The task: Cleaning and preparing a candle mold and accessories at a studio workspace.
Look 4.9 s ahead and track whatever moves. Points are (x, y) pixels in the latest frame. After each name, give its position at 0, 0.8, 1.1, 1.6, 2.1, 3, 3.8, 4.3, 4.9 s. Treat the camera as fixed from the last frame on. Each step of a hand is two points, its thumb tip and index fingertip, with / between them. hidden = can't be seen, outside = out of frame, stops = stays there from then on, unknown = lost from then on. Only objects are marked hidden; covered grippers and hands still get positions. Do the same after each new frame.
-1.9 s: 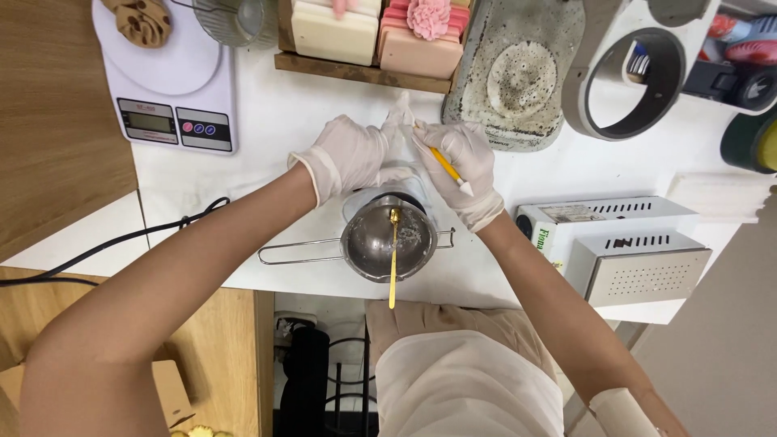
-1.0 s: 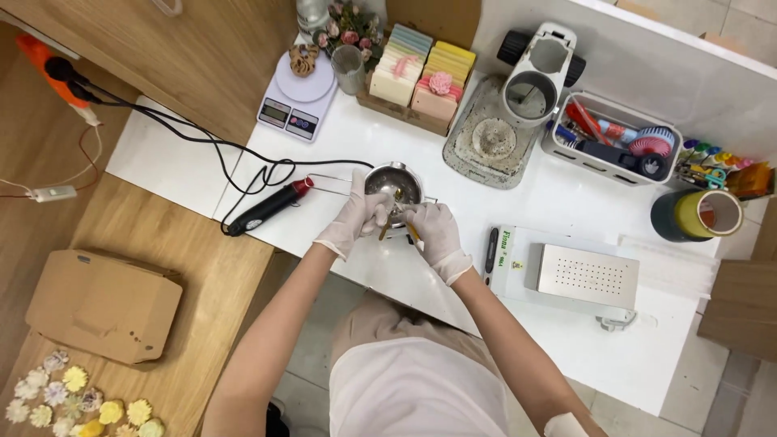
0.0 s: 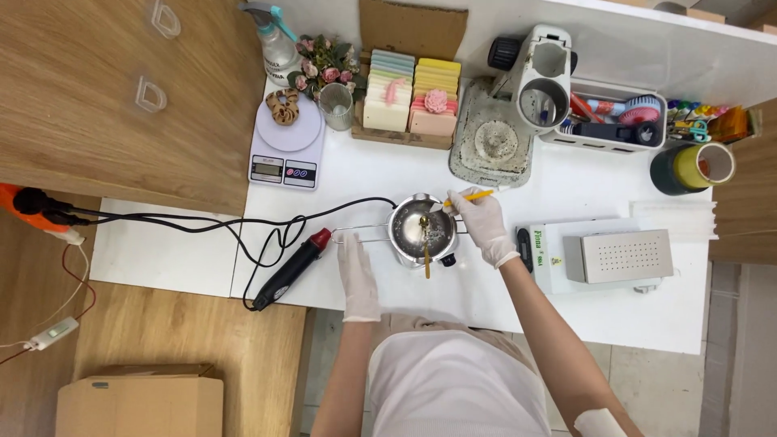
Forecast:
yellow-handled scraper tool: (471, 198) (476, 192) (490, 190) (492, 202) (505, 206) (626, 200) (580, 137) (545, 127) (528, 131)
left hand: (350, 241)/(350, 235) (319, 231)/(354, 235) (318, 232)/(353, 239) (322, 232)/(358, 236) (325, 232)/(362, 221) (356, 190)/(347, 189) (648, 220)/(635, 188) (450, 205)/(437, 212) (389, 178)/(383, 193)
right hand: (451, 196)/(451, 204) (455, 189)/(456, 197) (470, 186)/(472, 194) (468, 197)/(477, 213) (483, 199)/(487, 214) (607, 181)/(602, 181) (582, 134)/(575, 135) (537, 121)/(540, 120) (523, 124)/(525, 124)

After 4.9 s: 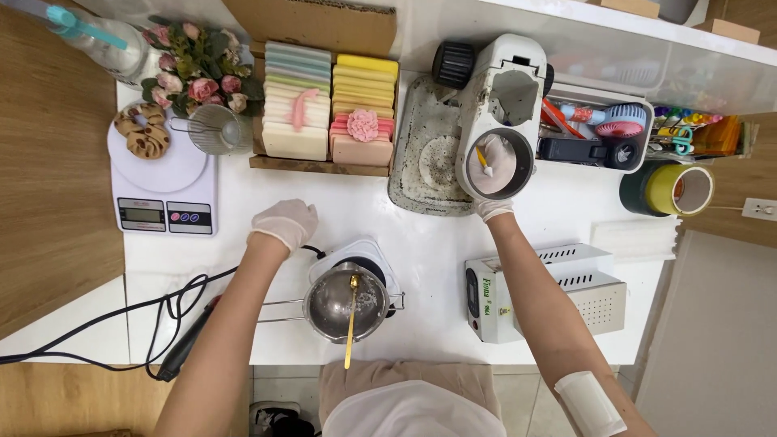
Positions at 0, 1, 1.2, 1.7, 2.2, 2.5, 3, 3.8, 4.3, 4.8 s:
yellow-handled scraper tool: (481, 157) (499, 155) (464, 136) (465, 142) (473, 140) (445, 144) (448, 140) (444, 130) (449, 129) (448, 121)
left hand: (305, 209)/(300, 222) (301, 197)/(278, 202) (300, 197)/(283, 202) (300, 197)/(276, 202) (300, 198)/(274, 201) (299, 198)/(273, 201) (302, 199)/(273, 202) (301, 201)/(277, 206) stops
right hand: (477, 146)/(479, 147) (478, 142)/(484, 141) (465, 140)/(470, 138) (457, 140)/(461, 135) (472, 146)/(475, 144) (434, 135)/(438, 137) (439, 131)/(443, 132) (430, 121)/(431, 121) (434, 123)/(438, 123) (432, 114)/(431, 111)

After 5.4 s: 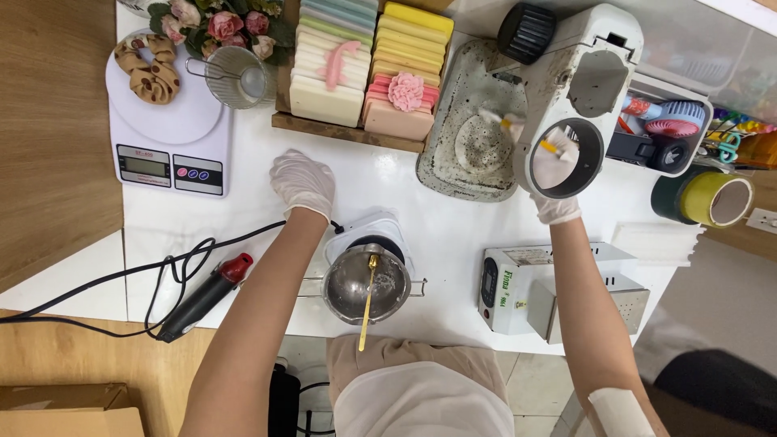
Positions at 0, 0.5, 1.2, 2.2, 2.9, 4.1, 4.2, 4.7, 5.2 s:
yellow-handled scraper tool: (534, 138) (541, 143) (512, 147) (510, 147) (493, 149) (493, 164) (486, 193) (483, 181) (450, 146)
right hand: (524, 138)/(520, 129) (553, 146)/(535, 141) (504, 142)/(508, 132) (500, 141)/(502, 135) (482, 158)/(478, 150) (477, 171)/(473, 165) (470, 191)/(464, 185) (464, 177)/(460, 173) (440, 141)/(439, 142)

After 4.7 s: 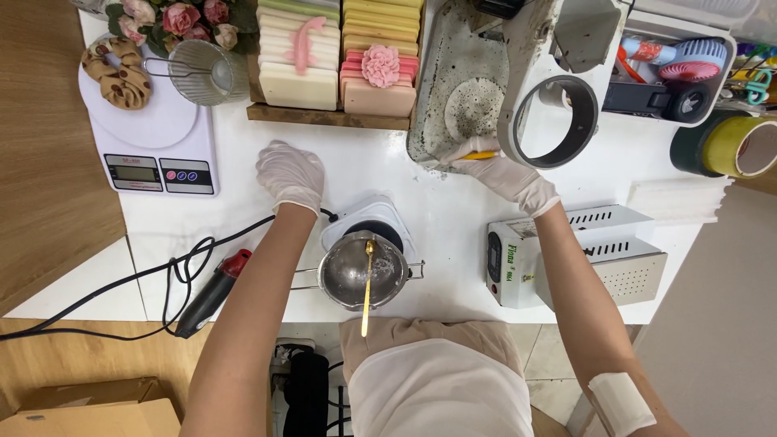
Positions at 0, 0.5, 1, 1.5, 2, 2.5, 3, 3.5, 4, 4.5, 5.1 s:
yellow-handled scraper tool: (477, 155) (439, 120) (510, 117) (514, 144) (527, 121) (545, 111) (537, 112) (539, 116) (535, 115) (545, 131) (560, 136)
right hand: (456, 153)/(452, 149) (427, 117)/(427, 117) (484, 125)/(478, 121) (489, 143)/(483, 132) (500, 127)/(496, 119) (533, 99)/(538, 87) (528, 98)/(531, 87) (529, 98)/(533, 87) (525, 97)/(529, 87) (533, 114)/(538, 111) (551, 118)/(552, 111)

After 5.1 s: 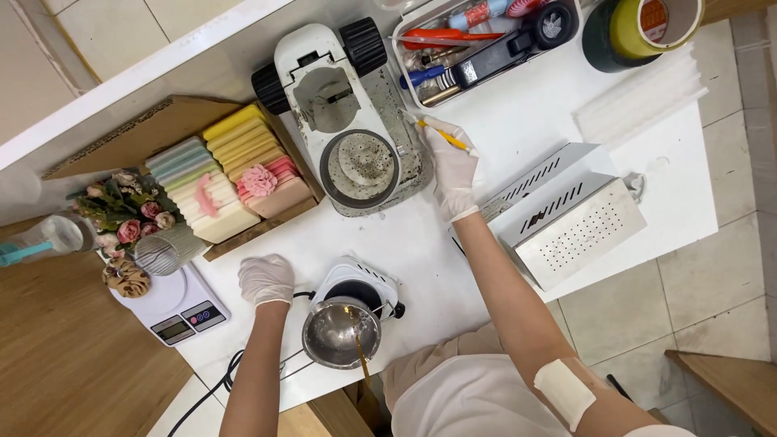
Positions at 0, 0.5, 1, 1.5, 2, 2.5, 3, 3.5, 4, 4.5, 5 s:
yellow-handled scraper tool: (448, 137) (433, 163) (425, 150) (432, 159) (435, 180) (428, 165) (427, 159) (428, 170) (413, 153) (418, 158) (407, 169)
left hand: (267, 257)/(256, 270) (263, 260)/(250, 273) (264, 262)/(252, 275) (268, 285)/(262, 282) (377, 63)/(291, 35) (361, 62)/(291, 39) (358, 67)/(292, 44) (359, 68)/(291, 46) (355, 65)/(291, 48) (349, 66)/(286, 48) (353, 63)/(282, 41)
right hand: (428, 130)/(427, 122) (419, 152)/(424, 146) (413, 142)/(420, 142) (418, 150)/(424, 149) (422, 164)/(427, 162) (417, 156)/(423, 153) (417, 153)/(422, 149) (416, 155)/(422, 154) (405, 143)/(412, 141) (405, 145)/(412, 143) (387, 153)/(394, 134)

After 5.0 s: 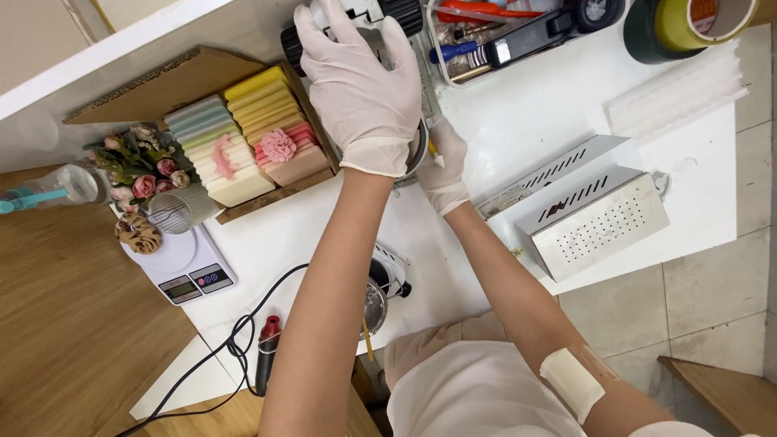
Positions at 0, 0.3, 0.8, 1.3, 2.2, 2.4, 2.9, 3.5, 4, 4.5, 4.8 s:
yellow-handled scraper tool: (432, 147) (440, 112) (445, 114) (436, 110) (432, 108) (433, 112) (438, 114) (433, 103) (434, 106) (427, 99) (423, 97)
right hand: (413, 128)/(422, 108) (429, 99)/(432, 95) (435, 98)/(439, 102) (433, 100)/(437, 98) (430, 97)/(430, 93) (437, 100)/(433, 99) (432, 98)/(434, 100) (435, 93)/(431, 92) (432, 88)/(431, 88) (428, 82)/(421, 84) (422, 87)/(421, 87)

